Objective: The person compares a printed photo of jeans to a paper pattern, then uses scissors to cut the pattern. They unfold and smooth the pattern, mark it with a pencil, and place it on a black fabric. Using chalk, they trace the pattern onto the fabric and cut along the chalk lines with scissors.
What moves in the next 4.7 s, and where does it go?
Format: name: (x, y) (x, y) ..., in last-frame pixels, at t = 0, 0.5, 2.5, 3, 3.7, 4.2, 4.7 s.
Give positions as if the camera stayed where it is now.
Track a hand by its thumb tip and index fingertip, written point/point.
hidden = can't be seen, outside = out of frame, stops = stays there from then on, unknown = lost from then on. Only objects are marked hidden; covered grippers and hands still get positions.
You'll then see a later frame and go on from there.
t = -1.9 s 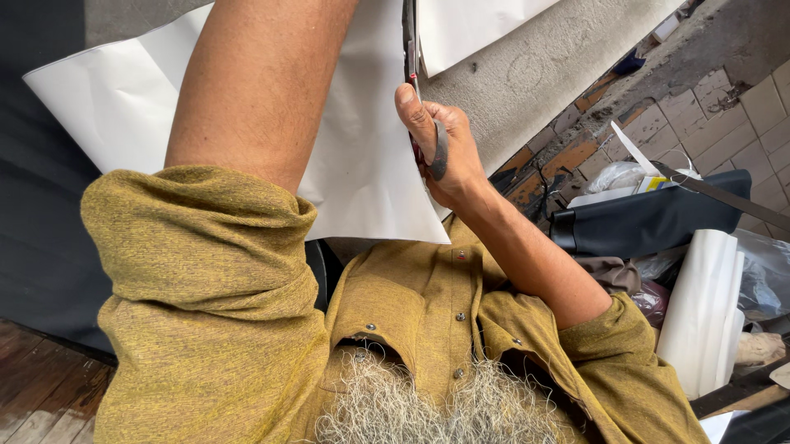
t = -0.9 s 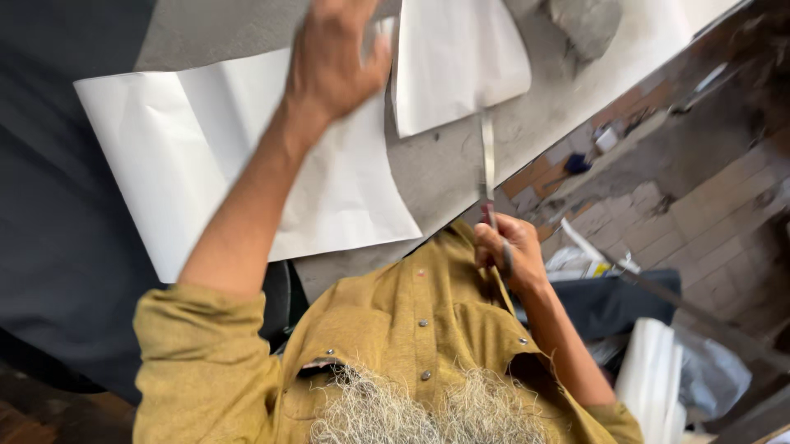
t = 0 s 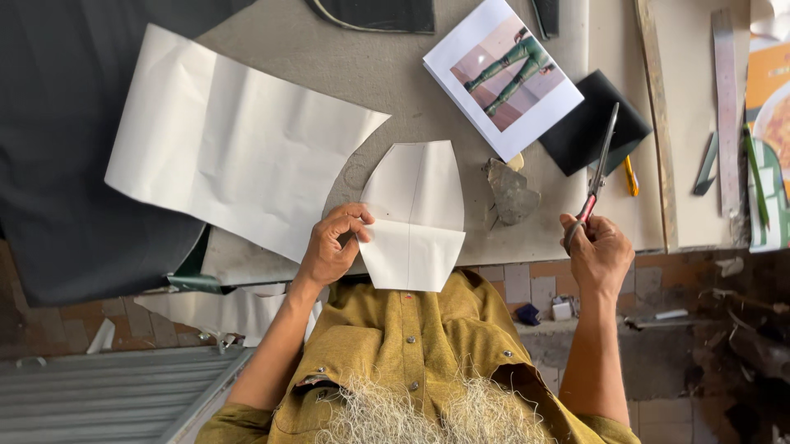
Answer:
small rounded paper pattern piece: (413, 220) (407, 210) (322, 162) (326, 158) (343, 169) (482, 128) (420, 142)
large white paper sheet: (235, 146) (235, 146) (235, 146) (235, 146) (235, 146) (320, 135) (215, 183)
left hand: (356, 239)/(364, 240) (364, 247)/(364, 251) (304, 193)/(298, 158) (307, 189)/(302, 155) (320, 194)/(318, 146) (235, 143)/(190, 99) (271, 189)/(258, 155)
right hand: (568, 216)/(577, 226) (460, 208)/(456, 196) unknown

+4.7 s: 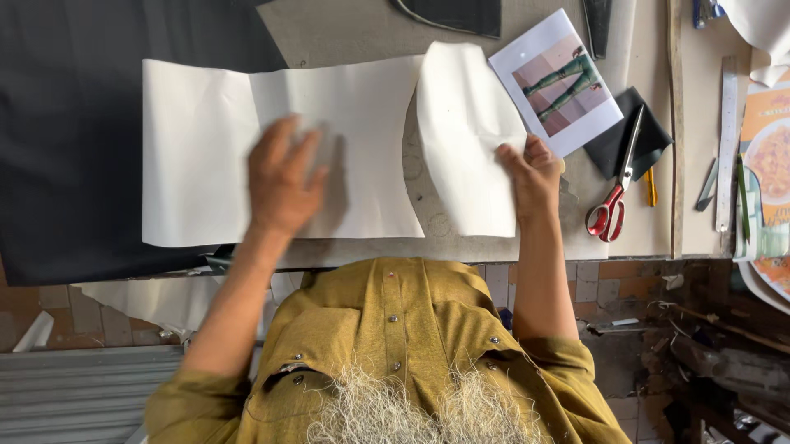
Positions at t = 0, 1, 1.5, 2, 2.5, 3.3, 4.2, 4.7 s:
small rounded paper pattern piece: (469, 138) (463, 148) stops
yellow pencil: (650, 186) (650, 186) (650, 186) (683, 194) (518, 223) (423, 244) stops
left hand: (320, 169)/(315, 134) (426, 192)/(424, 135) (422, 189)/(426, 135) (422, 183)/(416, 131) (422, 181)/(424, 138) (420, 186)/(422, 138) stops
right hand: (501, 146)/(505, 137) (484, 162)/(516, 145) (629, 175)/(636, 169) (694, 224)/(686, 199) (486, 241)/(510, 227) (416, 226)/(421, 226) stops

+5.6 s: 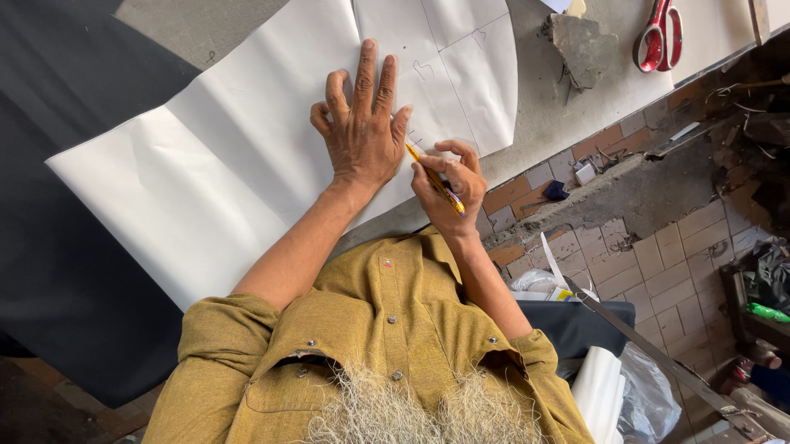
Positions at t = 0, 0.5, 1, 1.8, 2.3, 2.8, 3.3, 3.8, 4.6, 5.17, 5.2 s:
small rounded paper pattern piece: (441, 53) (441, 53) (437, 40) outside outside outside outside outside outside outside outside
large white paper sheet: (237, 154) (237, 154) (237, 154) (241, 178) (358, 99) outside outside outside outside stops
yellow pencil: (434, 179) (448, 174) (553, 79) outside outside outside outside outside outside outside outside
left hand: (405, 110)/(389, 60) (401, 107)/(389, 59) (405, 99)/(386, 42) (321, 51)/outside outside outside outside outside outside outside outside
right hand: (418, 167)/(420, 160) (421, 154)/(430, 149) (478, 63)/(512, 42) (756, 29)/(771, 25) outside outside outside outside outside outside outside

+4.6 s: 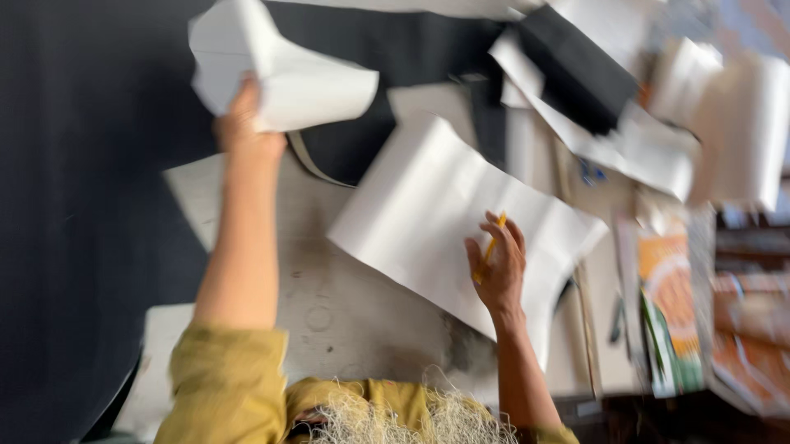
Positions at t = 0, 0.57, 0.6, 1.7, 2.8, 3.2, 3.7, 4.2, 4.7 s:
small rounded paper pattern piece: (274, 74) (481, 244) (476, 245) (568, 219) (563, 207) stops
yellow pencil: (490, 249) (590, 321) (589, 330) (611, 404) (482, 334) (506, 292) (475, 316) stops
flat grey stone: (469, 348) (469, 348) (469, 348) (595, 356) (544, 241) stops
large black fabric: (93, 160) (93, 160) (93, 160) (93, 160) (93, 160) (93, 160) (93, 160) outside outside
left hand: (250, 61)/(243, 55) (459, 231)/(437, 209) (460, 231)/(438, 208) (549, 218)/(530, 165) (198, 375)/(204, 369) outside (92, 442)/(84, 399) (49, 436)/(51, 415) outside
right hand: (468, 239)/(486, 224) (540, 285)/(567, 291) (540, 291)/(562, 298) (587, 372)/(603, 372) (461, 296)/(474, 284) (473, 270)/(490, 268) (227, 377)/(239, 373) (86, 397)/(98, 410) (78, 375)/(111, 376)

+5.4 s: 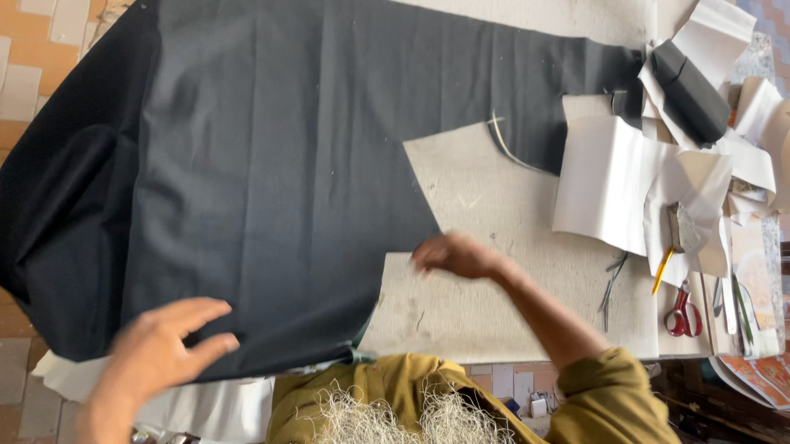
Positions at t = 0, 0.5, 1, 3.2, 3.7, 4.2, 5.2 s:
large black fabric: (278, 179) (320, 132) (324, 135) hidden (50, 72) (343, 119) (328, 196)
left hand: (233, 341)/(224, 306) (275, 16)/outside (266, 49)/outside unknown
right hand: (418, 265)/(412, 265) (527, 69)/(541, 16) (541, 91)/(550, 46) unknown

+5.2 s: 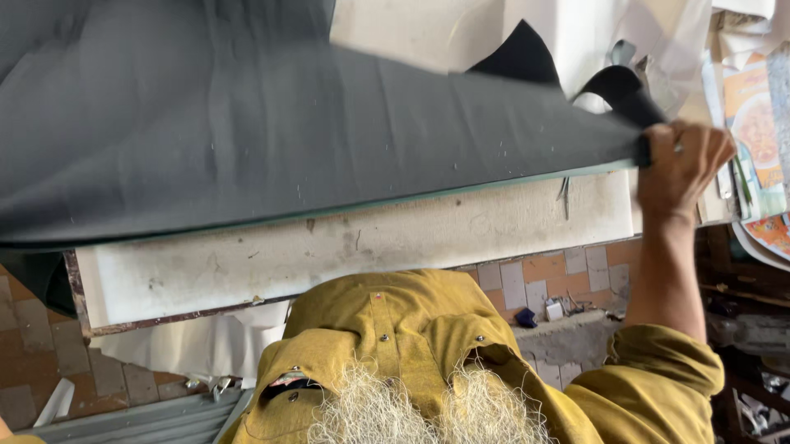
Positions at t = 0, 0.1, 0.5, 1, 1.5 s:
large black fabric: (235, 130) (242, 152) (253, 178) (287, 183) (275, 166)
left hand: (56, 258)/(49, 248) (62, 266)/(54, 253) (66, 289)/(57, 270) unknown
right hand: (657, 133)/(649, 143) (623, 169)/(614, 179) (623, 201)/(612, 204) (595, 217)/(612, 192) (585, 181)/(636, 185)

